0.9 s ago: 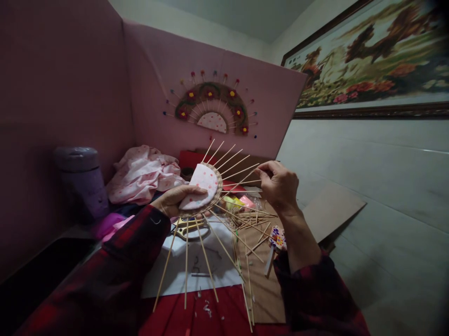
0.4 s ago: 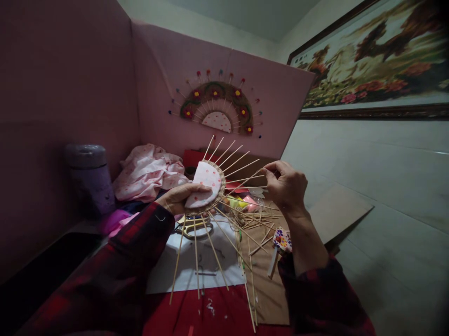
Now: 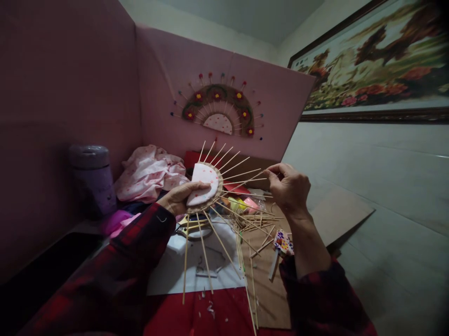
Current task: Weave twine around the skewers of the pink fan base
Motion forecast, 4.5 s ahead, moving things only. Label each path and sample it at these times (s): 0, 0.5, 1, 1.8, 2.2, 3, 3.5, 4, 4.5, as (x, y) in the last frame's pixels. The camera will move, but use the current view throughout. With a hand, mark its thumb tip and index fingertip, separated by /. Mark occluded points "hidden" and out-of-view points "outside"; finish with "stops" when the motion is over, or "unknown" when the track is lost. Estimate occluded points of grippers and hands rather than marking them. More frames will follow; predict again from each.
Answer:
pink semicircular fan base with skewers: (205, 185) (197, 180) (196, 180) (194, 180) (198, 180) (214, 193) (218, 198) (218, 198) (214, 195)
strand of brown twine: (247, 181) (244, 180) (244, 185) (244, 188) (247, 188) (252, 190) stops
left hand: (210, 188)/(214, 187) (203, 180)/(207, 178) (201, 177)/(205, 177) (200, 177)/(204, 177) (204, 179)/(208, 181) (218, 196)/(222, 198) (222, 203)/(226, 206) (223, 204)/(227, 207) (219, 202)/(224, 201)
right hand: (268, 170)/(269, 173) (270, 172)/(269, 173) (269, 180)/(268, 180) (270, 183)/(267, 185) (270, 178)/(269, 180) (270, 175)/(269, 177) (268, 173)/(269, 175) (266, 173)/(267, 175) (265, 173)/(266, 175)

